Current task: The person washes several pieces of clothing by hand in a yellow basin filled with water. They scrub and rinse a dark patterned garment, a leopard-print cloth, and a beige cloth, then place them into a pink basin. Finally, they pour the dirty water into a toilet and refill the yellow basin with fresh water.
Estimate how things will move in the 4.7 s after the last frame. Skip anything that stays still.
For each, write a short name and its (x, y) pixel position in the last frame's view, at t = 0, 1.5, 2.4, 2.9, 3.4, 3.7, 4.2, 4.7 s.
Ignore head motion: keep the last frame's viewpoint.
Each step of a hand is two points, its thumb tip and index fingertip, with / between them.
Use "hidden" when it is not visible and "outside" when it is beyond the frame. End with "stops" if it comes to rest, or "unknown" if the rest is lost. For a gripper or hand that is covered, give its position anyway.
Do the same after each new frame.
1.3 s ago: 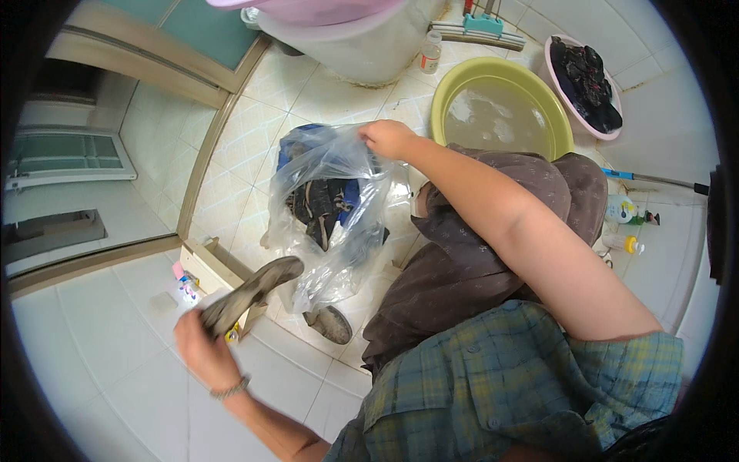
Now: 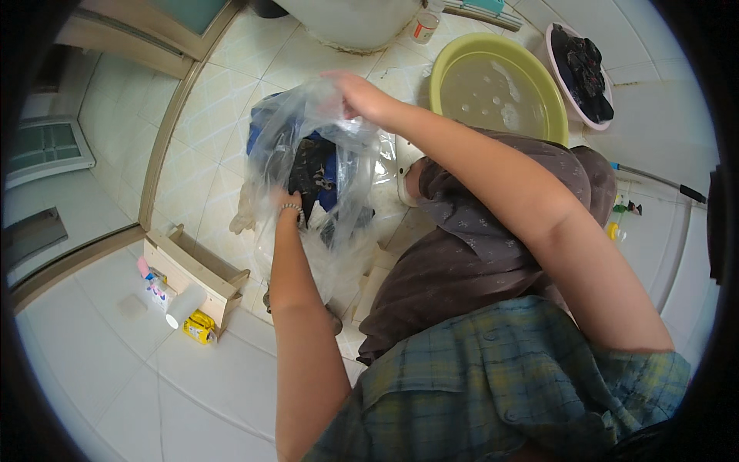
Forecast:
clear plastic bag: (318, 191) (330, 191) (329, 209) (327, 204) (312, 194) (303, 174) (309, 169) (307, 180)
black cloth shoe: (304, 179) (326, 202) (280, 330) (309, 310) (326, 351) stops
black cloth shoe: hidden hidden hidden (292, 160) (292, 160) (293, 155) (300, 154) (323, 239)
left hand: (306, 187)/(288, 174) (322, 215)/(312, 220) (291, 348)/(298, 347) (314, 296)/(307, 303) (249, 178)/(238, 176) (285, 180)/(271, 172) (308, 177)/(290, 185) (301, 270)/(284, 277)
right hand: (342, 81)/(331, 75) (321, 117)/(308, 98) (345, 106)/(336, 81) (316, 82)/(307, 78) (282, 88)/(277, 65) (283, 100)/(281, 66) (294, 93)/(294, 58) (313, 102)/(307, 65)

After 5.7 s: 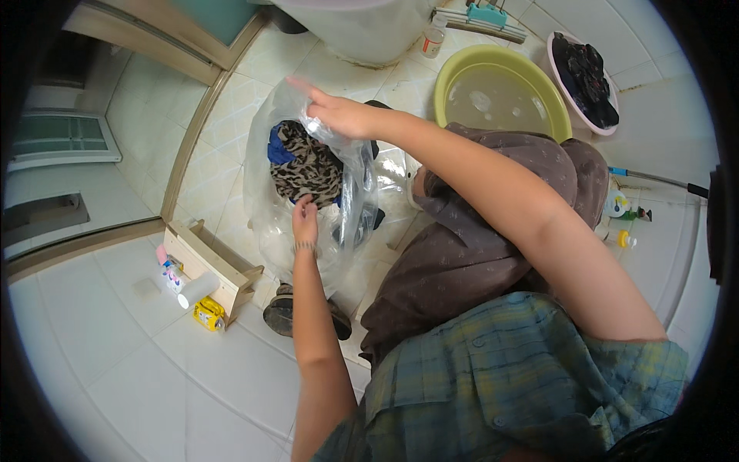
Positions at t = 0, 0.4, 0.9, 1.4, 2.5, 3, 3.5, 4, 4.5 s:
clear plastic bag: (309, 185) (315, 182) (311, 182) (351, 104) stops
leopard-print cloth: (307, 166) (308, 168) (341, 178) (165, 364) (609, 36) outside (591, 117) (543, 107) (537, 107)
left hand: (310, 206)/(308, 199) (305, 188)/(305, 185) (287, 273)/(294, 247) unknown
right hand: (310, 111)/(294, 82) (307, 106)/(298, 78) (310, 92)/(298, 71) (320, 210)/(258, 170) unknown

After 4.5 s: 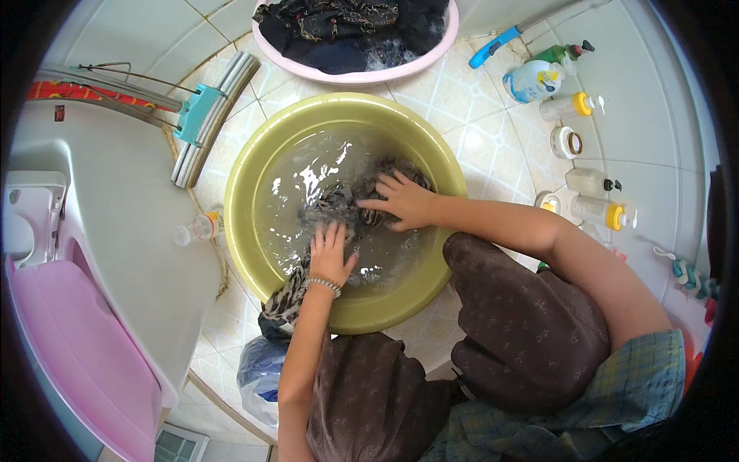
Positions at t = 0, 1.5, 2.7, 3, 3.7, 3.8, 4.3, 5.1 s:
leopard-print cloth: (346, 210) (344, 224) (353, 196) (359, 204) (354, 208) (353, 215) (333, 208) (325, 199)
left hand: (344, 254)/(330, 223) (336, 270)/(318, 241) (315, 216)/(310, 212) (351, 219)/(345, 185) (331, 217)/(331, 202) (332, 212)/(338, 200) (304, 220)/(323, 198) (309, 217)/(306, 196)
right hand: (398, 219)/(364, 195) (382, 196)/(383, 186) (381, 190)/(375, 175) (383, 221)/(371, 196) (349, 190)/(341, 203) (341, 182)/(328, 204) (357, 172)/(339, 185) (353, 166)/(346, 157)

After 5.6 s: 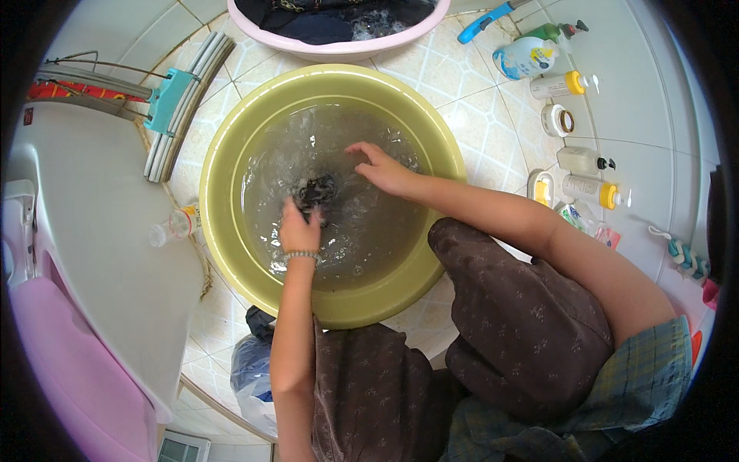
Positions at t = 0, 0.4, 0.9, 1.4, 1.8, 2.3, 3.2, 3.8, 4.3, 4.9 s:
leopard-print cloth: (314, 194) (318, 214) (328, 227) (338, 226) (342, 221) (325, 216) (318, 158) (346, 189) (334, 192) (312, 168)
left hand: (319, 217)/(299, 200) (304, 223)/(286, 206) (324, 235)/(317, 229) (310, 235)/(293, 216) (297, 233)/(285, 223) (308, 233)/(311, 219) (241, 238)/(237, 231) (326, 198)/(330, 189) (334, 205)/(335, 191) (280, 184)/(265, 181)
right hand: (357, 171)/(348, 152) (362, 168)/(347, 144) (359, 213)/(340, 200) (366, 199)/(365, 189) (399, 163)/(385, 153) (337, 222)/(330, 199) (356, 111)/(344, 106) (332, 163)/(328, 150) (337, 185)/(330, 196) (337, 143)/(337, 124)

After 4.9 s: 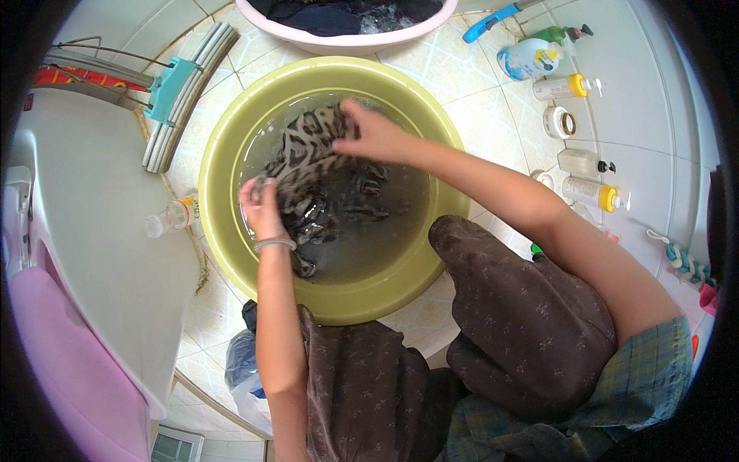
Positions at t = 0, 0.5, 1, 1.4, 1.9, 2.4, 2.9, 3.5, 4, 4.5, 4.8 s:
leopard-print cloth: (314, 162) (333, 188) (311, 165) (319, 184) outside (330, 405) (339, 192) (350, 187) (352, 197) (344, 189) (345, 200)
left hand: (281, 178)/(266, 174) (303, 193)/(291, 188) (239, 197)/(225, 178) (220, 221)/(225, 204) unknown
right hand: (341, 137)/(341, 117) (357, 159)/(361, 150) (363, 115)/(362, 88) (365, 121)/(342, 95) unknown

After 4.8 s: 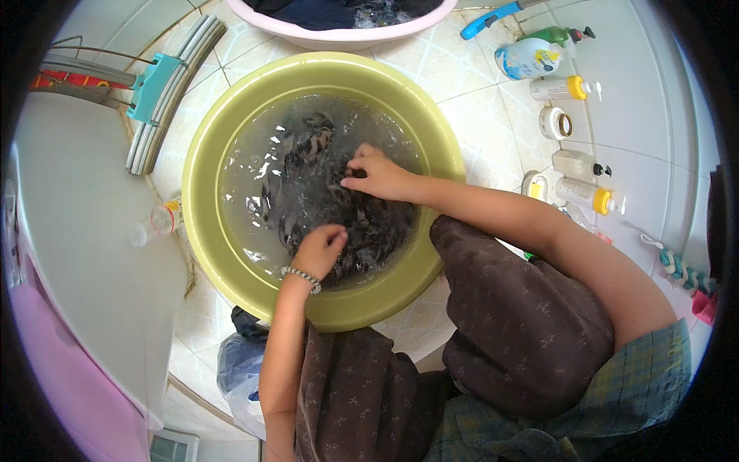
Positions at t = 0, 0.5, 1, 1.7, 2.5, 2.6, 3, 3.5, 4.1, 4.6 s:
leopard-print cloth: (335, 202) (334, 198) (327, 184) (360, 172) (318, 178) (313, 198) (305, 206) (321, 173) (306, 172) (318, 194)
left hand: (344, 236)/(343, 232) (296, 183)/(308, 179) (367, 213)/(366, 204) (345, 191)/(370, 209) (325, 220)/(310, 203) (334, 223)/(320, 202) (278, 235)/(286, 189) (270, 212)/(283, 202) (299, 196)/(290, 187) (289, 185)/(285, 184)
right hand: (343, 188)/(350, 173) (335, 190)/(319, 184) (343, 180)/(349, 192) (336, 136)/(354, 129) (372, 158)/(349, 115) (363, 196)/(314, 136) (332, 212)/(322, 195) (347, 164)/(313, 133) (342, 134)/(333, 129) (320, 168)/(321, 173)

